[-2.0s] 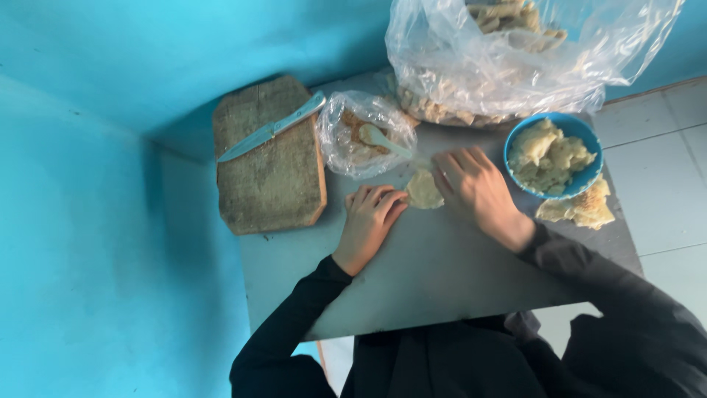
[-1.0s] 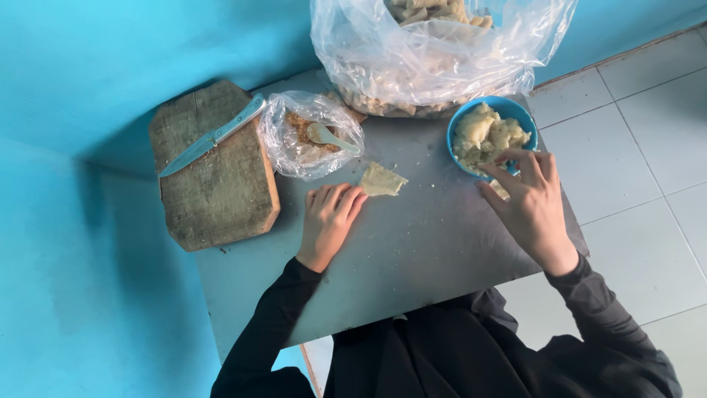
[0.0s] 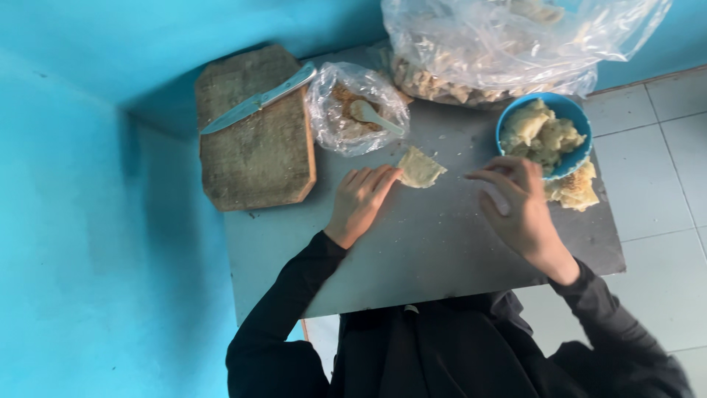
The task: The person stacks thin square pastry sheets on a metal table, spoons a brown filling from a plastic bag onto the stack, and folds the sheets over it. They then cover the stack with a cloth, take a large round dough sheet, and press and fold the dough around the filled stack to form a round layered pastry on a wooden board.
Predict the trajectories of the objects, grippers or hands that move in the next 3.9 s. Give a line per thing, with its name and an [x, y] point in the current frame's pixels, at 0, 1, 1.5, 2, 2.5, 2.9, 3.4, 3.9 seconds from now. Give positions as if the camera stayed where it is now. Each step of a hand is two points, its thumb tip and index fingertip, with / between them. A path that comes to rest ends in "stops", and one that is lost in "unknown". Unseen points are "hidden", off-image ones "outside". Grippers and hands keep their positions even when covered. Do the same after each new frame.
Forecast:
white plastic spoon: [373, 116] [373, 116] [364, 112] [363, 105] [360, 99] [370, 115] [382, 117] [435, 169]
left hand: [382, 183]/[397, 166] [377, 181]/[387, 168] [376, 183]/[384, 172] [374, 187]/[385, 174] [374, 192]/[384, 177] [374, 192]/[384, 179] [382, 192]/[386, 184] [397, 189]/[393, 184]
right hand: [484, 198]/[474, 177] [438, 169]/[412, 143] [379, 133]/[378, 114] [388, 126]/[375, 101] [382, 140]/[357, 110] [380, 126]/[374, 116] [412, 123]/[406, 119] [469, 185]/[464, 175]

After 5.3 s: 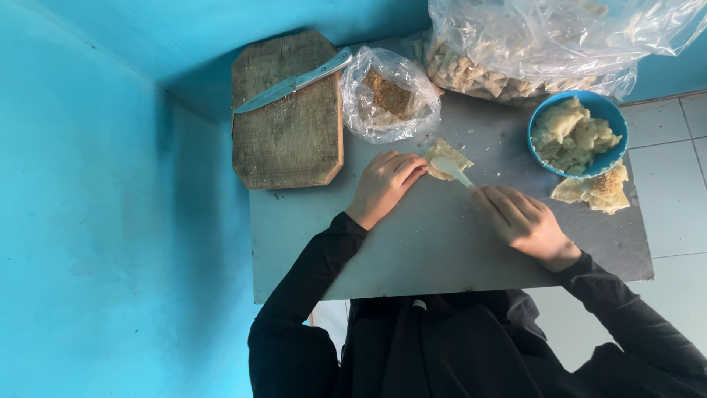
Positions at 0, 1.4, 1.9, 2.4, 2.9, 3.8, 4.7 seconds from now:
white plastic spoon: [453, 170] [411, 104] stops
left hand: [423, 172]/[420, 164] [443, 172]/[441, 157] [439, 171]/[442, 154] [435, 167]/[439, 149] [425, 168]/[439, 149] [443, 162]/[438, 157] [440, 168]/[442, 158]
right hand: [495, 204]/[477, 185] [480, 165]/[470, 147] [463, 158]/[457, 144] [467, 158]/[457, 144] [479, 169]/[461, 145] [461, 157]/[461, 146] [463, 169]/[458, 155]

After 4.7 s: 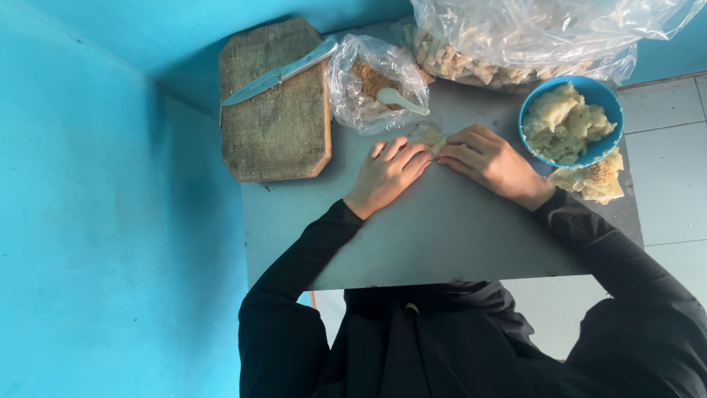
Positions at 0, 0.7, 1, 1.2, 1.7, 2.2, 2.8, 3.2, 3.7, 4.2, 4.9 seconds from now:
small square pastry sheet: [431, 142] [429, 138] [430, 137] [432, 138] [433, 136] [432, 136] [431, 132] [431, 130] [429, 127] [428, 120] [514, 71]
left hand: [426, 164]/[428, 154] [421, 161]/[426, 149] [428, 149]/[424, 144] [426, 144]/[423, 142] [429, 154]/[427, 141] [426, 145]/[427, 134] [425, 133]/[420, 127] [427, 137]/[424, 125] [422, 133]/[420, 120] [416, 127]/[418, 105] [403, 129]/[406, 119]
right hand: [447, 165]/[442, 152] [444, 157]/[441, 144] [449, 146]/[445, 134] [448, 143]/[444, 134] [446, 149]/[443, 134] [444, 141]/[452, 131] [443, 132]/[439, 122] [436, 136]/[435, 121] [439, 130]/[434, 116] [440, 128]/[428, 111] [445, 167]/[445, 150]

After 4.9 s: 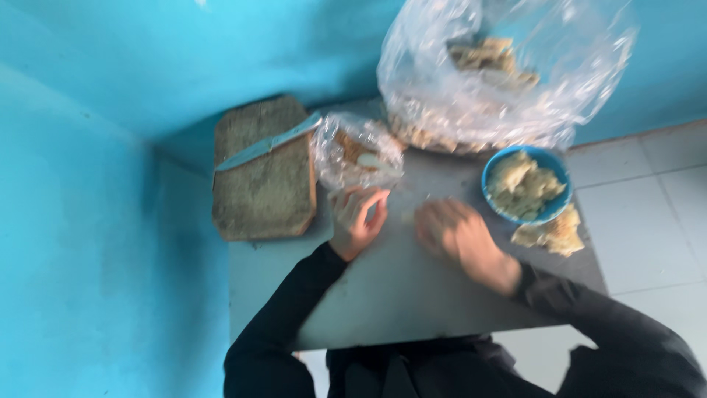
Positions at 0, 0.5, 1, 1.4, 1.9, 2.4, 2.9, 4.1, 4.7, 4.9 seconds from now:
small square pastry sheet: [476, 145] [548, 104] [516, 23] [516, 23] [516, 23] [516, 23] [516, 23] [516, 23] [516, 23] hidden
kitchen knife: [268, 144] [268, 144] [268, 144] [268, 144] [249, 139] [338, 142] [446, 227] hidden hidden hidden
wooden cutting board: [264, 170] [264, 170] [264, 170] [264, 170] [252, 172] [269, 253] [394, 264] [398, 246] stops
black and white striped plastic bag: hidden hidden hidden hidden hidden [212, 159] [212, 159] [220, 150] [159, 159] [128, 142]
left hand: [382, 196]/[384, 189] [395, 186]/[401, 178] [395, 185]/[400, 175] [346, 211]/[340, 205] [246, 223]/[236, 207] [192, 326]/[202, 304] [320, 292]/[323, 264] [274, 169]/[259, 157] [194, 142]/[167, 109] [170, 123]/[152, 103]
right hand: [422, 230]/[421, 215] [591, 105]/[583, 81] [582, 27]/[576, 6] [371, 158]/[362, 138] [246, 137]/[237, 120] [356, 191]/[365, 145] [464, 251]/[473, 218] [360, 213]/[350, 185] [208, 132]/[190, 114] [143, 102]/[110, 63]

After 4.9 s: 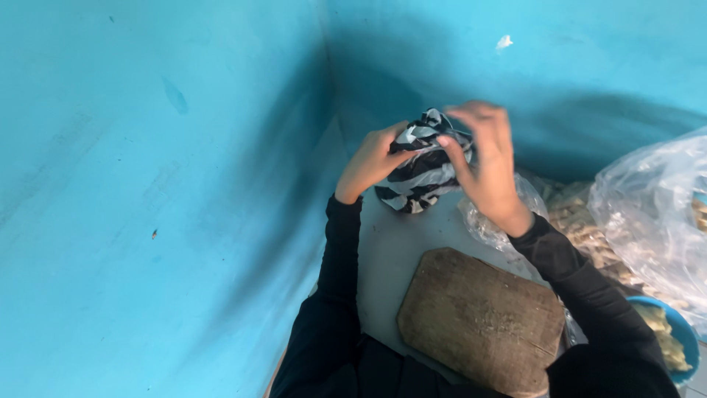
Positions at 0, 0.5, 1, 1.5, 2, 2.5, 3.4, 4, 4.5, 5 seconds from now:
black and white striped plastic bag: [424, 164] [396, 156] [387, 155] [405, 147] [412, 149] [414, 170] [401, 182] [390, 184] [397, 188] [411, 197]
large round pastry sheets: hidden hidden hidden [406, 156] [406, 156] [401, 178] [393, 203] [388, 206] [393, 209] [404, 216]
left hand: [423, 147]/[419, 126] [365, 131]/[357, 132] [356, 123]/[355, 130] [389, 164]/[397, 135] [407, 178]/[406, 123] [378, 161]/[386, 135] [391, 212]/[368, 172] [366, 202]/[349, 179] [375, 193]/[366, 182] [378, 225]/[371, 194]
right hand: [443, 140]/[455, 114] [407, 233]/[392, 216] [395, 213]/[417, 202] [480, 140]/[476, 124] [420, 204]/[423, 162] [440, 218]/[428, 208] [405, 230]/[404, 189] [396, 216]/[403, 193] [412, 227]/[402, 195] [412, 233]/[420, 207]

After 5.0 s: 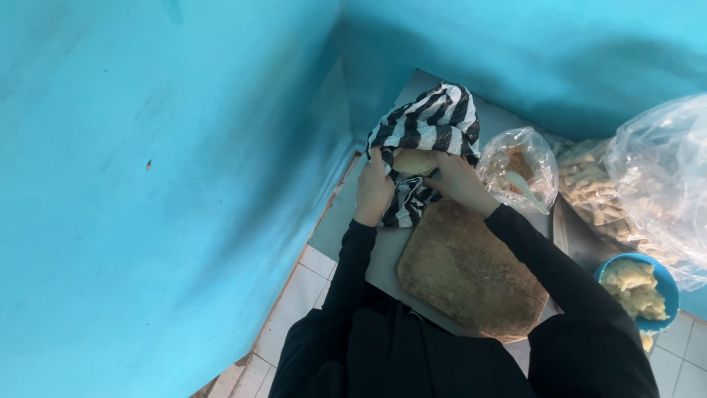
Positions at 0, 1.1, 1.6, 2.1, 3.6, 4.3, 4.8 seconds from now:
black and white striped plastic bag: [424, 142] [415, 174] [416, 165] [425, 154] [429, 150] [455, 131] [455, 131]
large round pastry sheets: [414, 161] [432, 154] [417, 172] [431, 156] [444, 140] [442, 137] [443, 133]
left hand: [386, 170]/[380, 138] [384, 169]/[367, 146] [377, 169]/[378, 155] [382, 149]/[393, 142] [417, 192]/[398, 144] [443, 165]/[431, 144] [442, 161]/[429, 134]
right hand: [419, 180]/[428, 155] [440, 182]/[438, 165] [419, 189]/[424, 152] [431, 177]/[439, 145] [440, 132]/[448, 131] [438, 177]/[445, 127] [444, 169]/[448, 122]

